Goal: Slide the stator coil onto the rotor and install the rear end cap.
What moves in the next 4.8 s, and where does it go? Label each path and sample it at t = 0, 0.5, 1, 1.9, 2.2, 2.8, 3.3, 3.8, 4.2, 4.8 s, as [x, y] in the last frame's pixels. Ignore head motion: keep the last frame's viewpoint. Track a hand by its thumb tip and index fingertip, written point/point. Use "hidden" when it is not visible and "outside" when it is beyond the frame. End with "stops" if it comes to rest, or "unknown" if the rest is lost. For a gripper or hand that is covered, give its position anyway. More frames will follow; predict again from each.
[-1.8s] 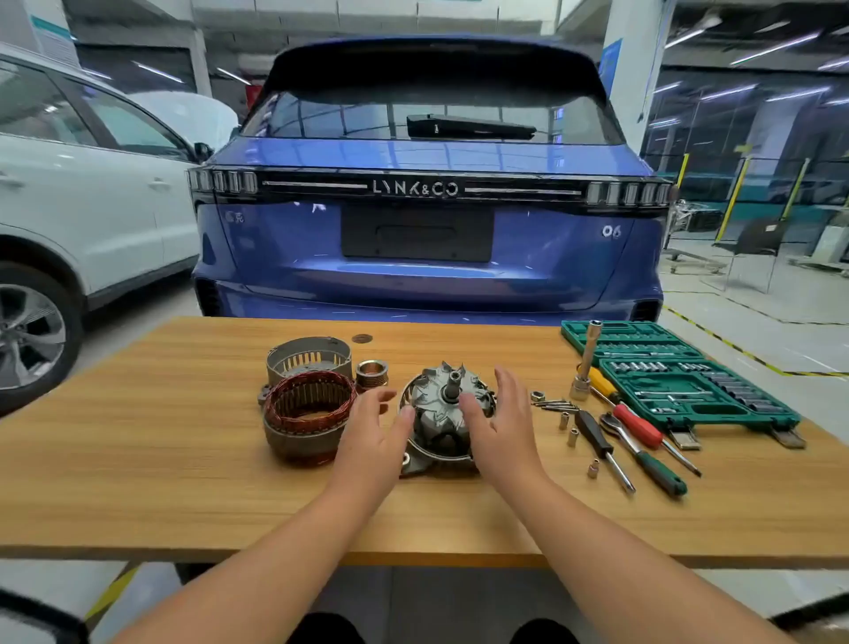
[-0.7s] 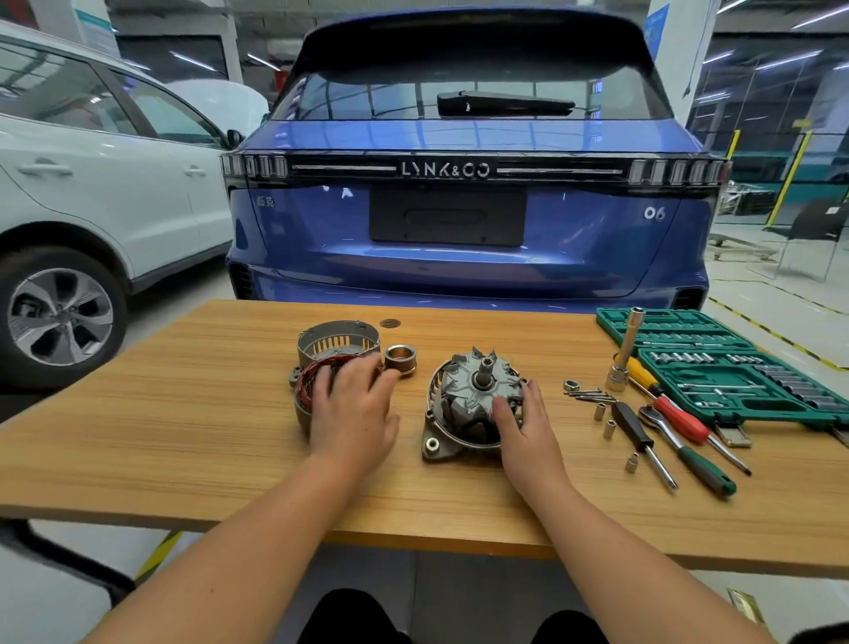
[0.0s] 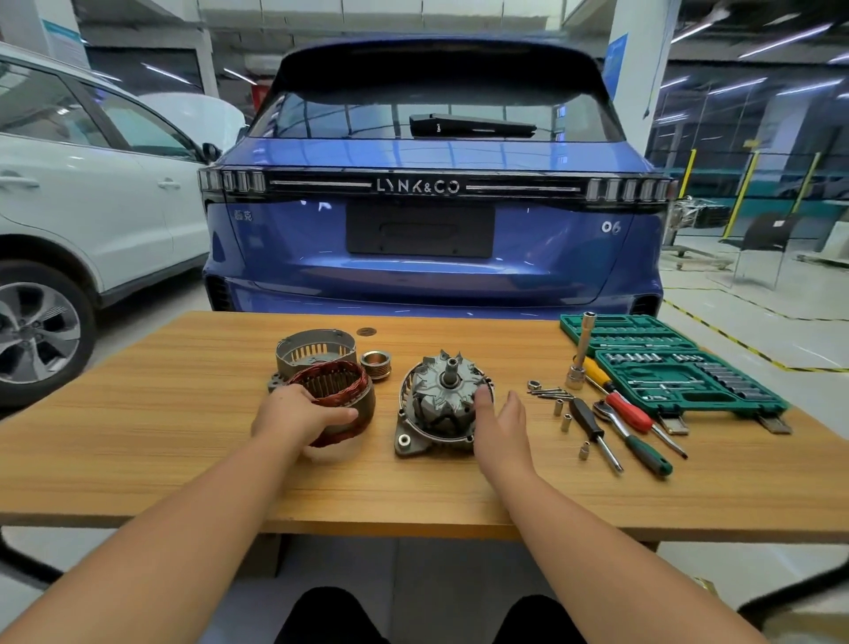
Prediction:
copper-wound stator coil: [332, 401] [382, 336] [450, 349] [450, 375] [450, 374] [447, 376] [438, 374] [430, 376] [441, 378] [455, 380]
alternator rotor in front housing: [444, 404] [450, 399] [450, 399] [450, 399] [450, 399] [446, 389] [440, 387] [433, 389] [443, 389] [457, 394]
left hand: [356, 415]/[317, 410] [407, 353]/[372, 350] [422, 308]/[419, 316] [409, 320]/[442, 335] [409, 322]/[437, 335] [406, 334]/[422, 341] [388, 330]/[419, 341] [382, 347]/[410, 347] [401, 355]/[410, 347] [408, 353]/[423, 349]
right hand: [481, 382]/[514, 388] [477, 291]/[485, 303] [488, 323]/[471, 310] [496, 345]/[472, 336] [498, 347]/[476, 337] [487, 346]/[465, 336] [481, 340]/[468, 332] [469, 337]/[459, 327] [481, 336]/[470, 333] [498, 344]/[492, 336]

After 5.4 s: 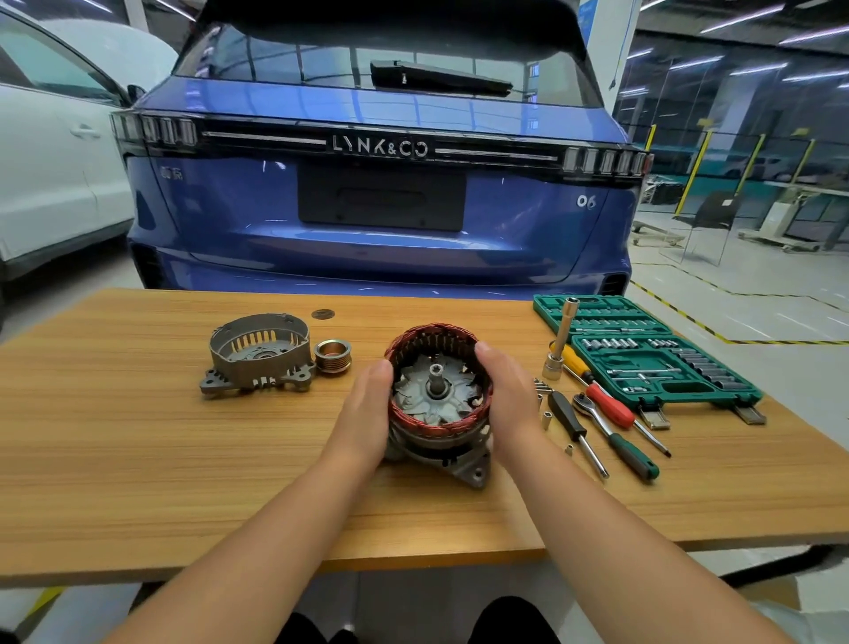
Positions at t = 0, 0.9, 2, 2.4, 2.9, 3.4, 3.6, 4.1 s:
copper-wound stator coil: [438, 388] [469, 373] [468, 391] stops
alternator rotor in front housing: [436, 401] [462, 415] [464, 407] stops
left hand: [385, 353]/[400, 356] [417, 334]/[432, 335] [417, 350]/[435, 338] [429, 346]/[451, 340] [433, 343]/[457, 336] [442, 334]/[459, 327] [430, 345]/[442, 330] [429, 349]/[445, 335]
right hand: [475, 340]/[464, 347] [520, 328]/[513, 325] [517, 354]/[490, 344] [519, 354]/[500, 345] [521, 360]/[500, 349] [524, 364]/[503, 357] [522, 355]/[499, 347] [520, 358]/[497, 350]

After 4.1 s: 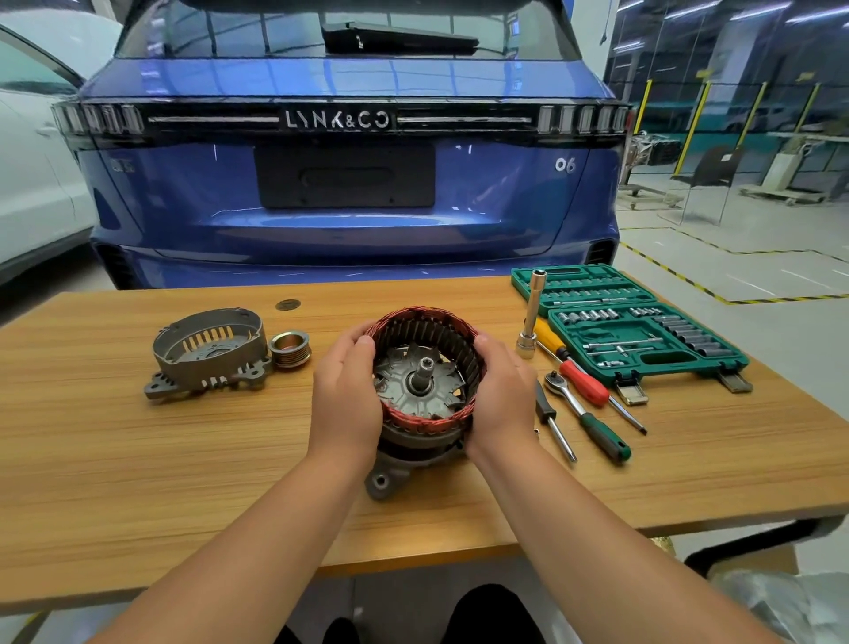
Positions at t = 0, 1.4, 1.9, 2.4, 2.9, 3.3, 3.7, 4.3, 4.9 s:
copper-wound stator coil: [422, 380] [388, 381] [390, 383] [391, 363] [363, 376] [384, 382] [388, 384] [403, 387] [424, 387]
alternator rotor in front housing: [418, 397] [392, 397] [394, 402] [397, 405] [397, 405] [397, 405] [394, 403] [406, 406] [422, 405]
left hand: [365, 338]/[387, 320] [328, 349]/[352, 329] [327, 353]/[349, 336] [322, 340]/[345, 320] [298, 360]/[323, 338] [319, 360]/[341, 340] [326, 356]/[350, 342] [340, 349]/[368, 354] [366, 339]/[388, 362]
right hand: [471, 340]/[449, 332] [436, 333]/[430, 320] [433, 336]/[423, 320] [435, 305]/[411, 297] [403, 308]/[384, 300] [425, 324]/[409, 313] [432, 335]/[419, 325] [431, 323]/[433, 342] [467, 336]/[453, 320]

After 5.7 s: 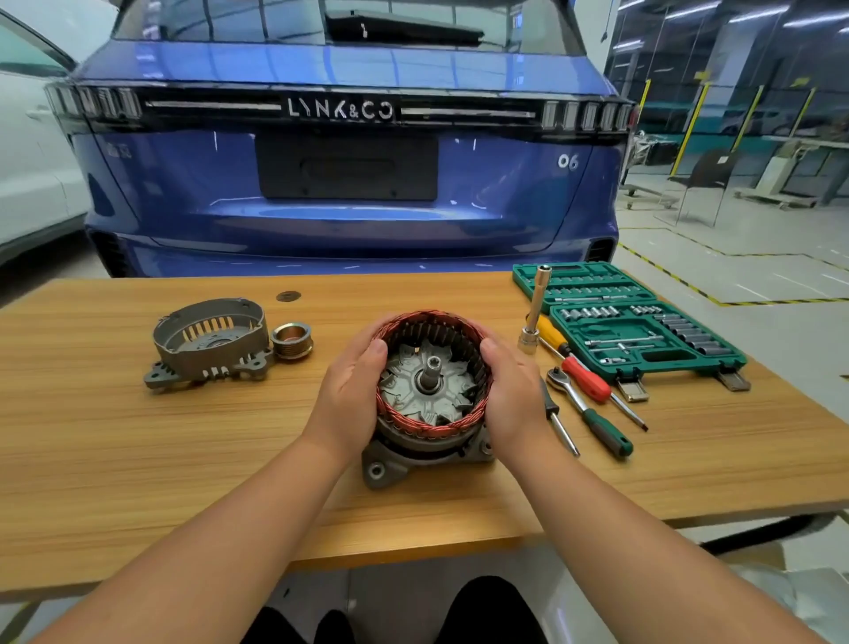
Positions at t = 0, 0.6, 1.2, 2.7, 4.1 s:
copper-wound stator coil: [431, 380] [415, 379] [427, 381] [438, 380] [397, 355]
alternator rotor in front housing: [428, 400] [416, 433] [423, 435] [436, 401] [399, 374]
left hand: [387, 335]/[412, 315] [429, 465]/[384, 364] [422, 470]/[387, 373] [431, 451]/[381, 355] [325, 332]/[350, 317]
right hand: [480, 341]/[453, 323] [336, 385]/[355, 310] [360, 369]/[365, 300] [471, 307]/[487, 291] [455, 323]/[443, 298]

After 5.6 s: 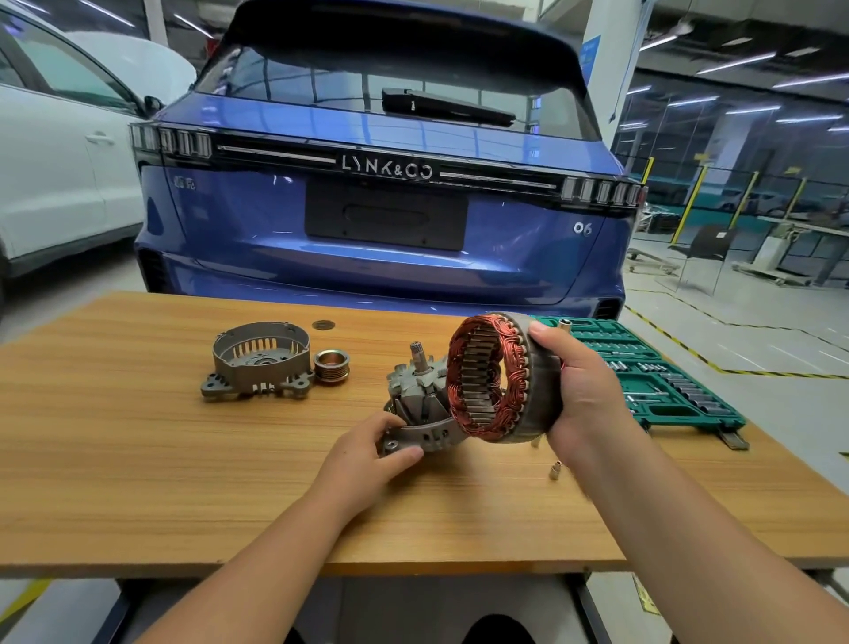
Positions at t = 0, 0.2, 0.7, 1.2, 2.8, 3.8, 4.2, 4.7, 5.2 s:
copper-wound stator coil: [501, 378] [517, 367] [489, 365] [474, 422] [479, 428] [395, 392] [395, 394] [398, 392] [399, 404]
alternator rotor in front housing: [423, 404] [434, 415] [457, 448] [461, 434] [467, 436] [399, 399] [395, 400] [398, 398] [398, 407]
slotted metal rear end cap: [260, 361] [260, 361] [260, 361] [260, 361] [260, 361] [260, 361] [262, 358] [262, 364] [255, 379]
left hand: [421, 446]/[408, 423] [421, 461]/[405, 429] [438, 486]/[415, 408] [457, 390]/[442, 362] [360, 360]/[377, 356] [351, 377]/[365, 360] [304, 382]/[286, 341] [299, 399]/[280, 374] [311, 406]/[272, 398]
right hand: [518, 329]/[510, 338] [529, 324]/[516, 325] [452, 375]/[493, 389] [465, 479]/[477, 461] [504, 383]/[503, 368] [440, 390]/[447, 367] [437, 397]/[451, 370] [438, 399]/[451, 371] [428, 413]/[459, 384]

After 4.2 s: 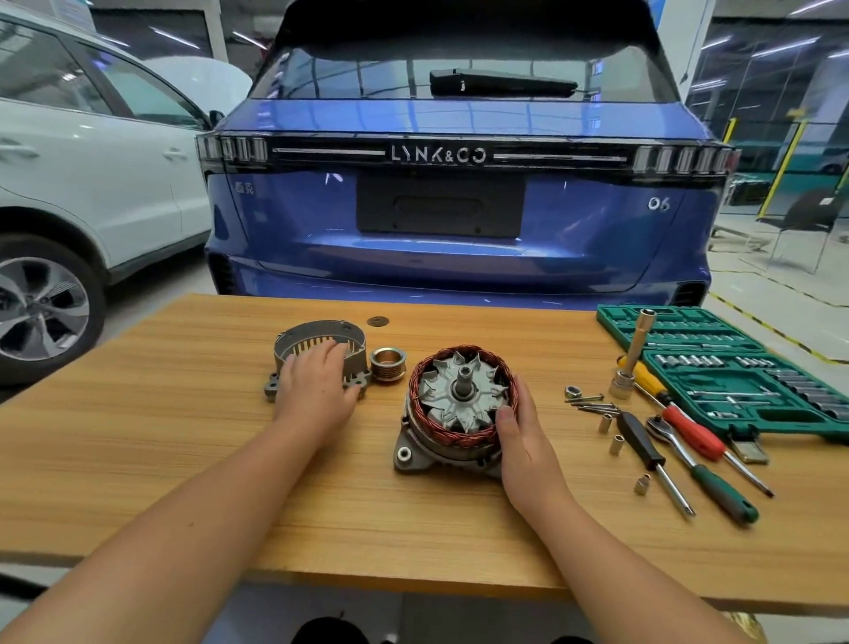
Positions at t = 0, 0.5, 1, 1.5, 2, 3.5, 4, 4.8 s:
copper-wound stator coil: [460, 401] [464, 399] [466, 415] [470, 503] stops
alternator rotor in front housing: [459, 405] [463, 403] [463, 416] [469, 514] stops
slotted metal rear end cap: [320, 357] [320, 362] [312, 380] [387, 319] [461, 335] [460, 389] [461, 395] [470, 412]
left hand: [361, 381]/[342, 340] [357, 398]/[337, 373] [369, 407]/[330, 398] [386, 275]/[388, 298] [365, 301]/[429, 316] [424, 380]/[416, 359] [431, 365]/[436, 393] [414, 382]/[417, 404]
right hand: [503, 401]/[516, 369] [505, 403]/[516, 370] [494, 418]/[526, 384] [514, 324]/[520, 328] [509, 306]/[507, 300] [499, 361]/[508, 351] [484, 360]/[490, 387] [493, 379]/[493, 403]

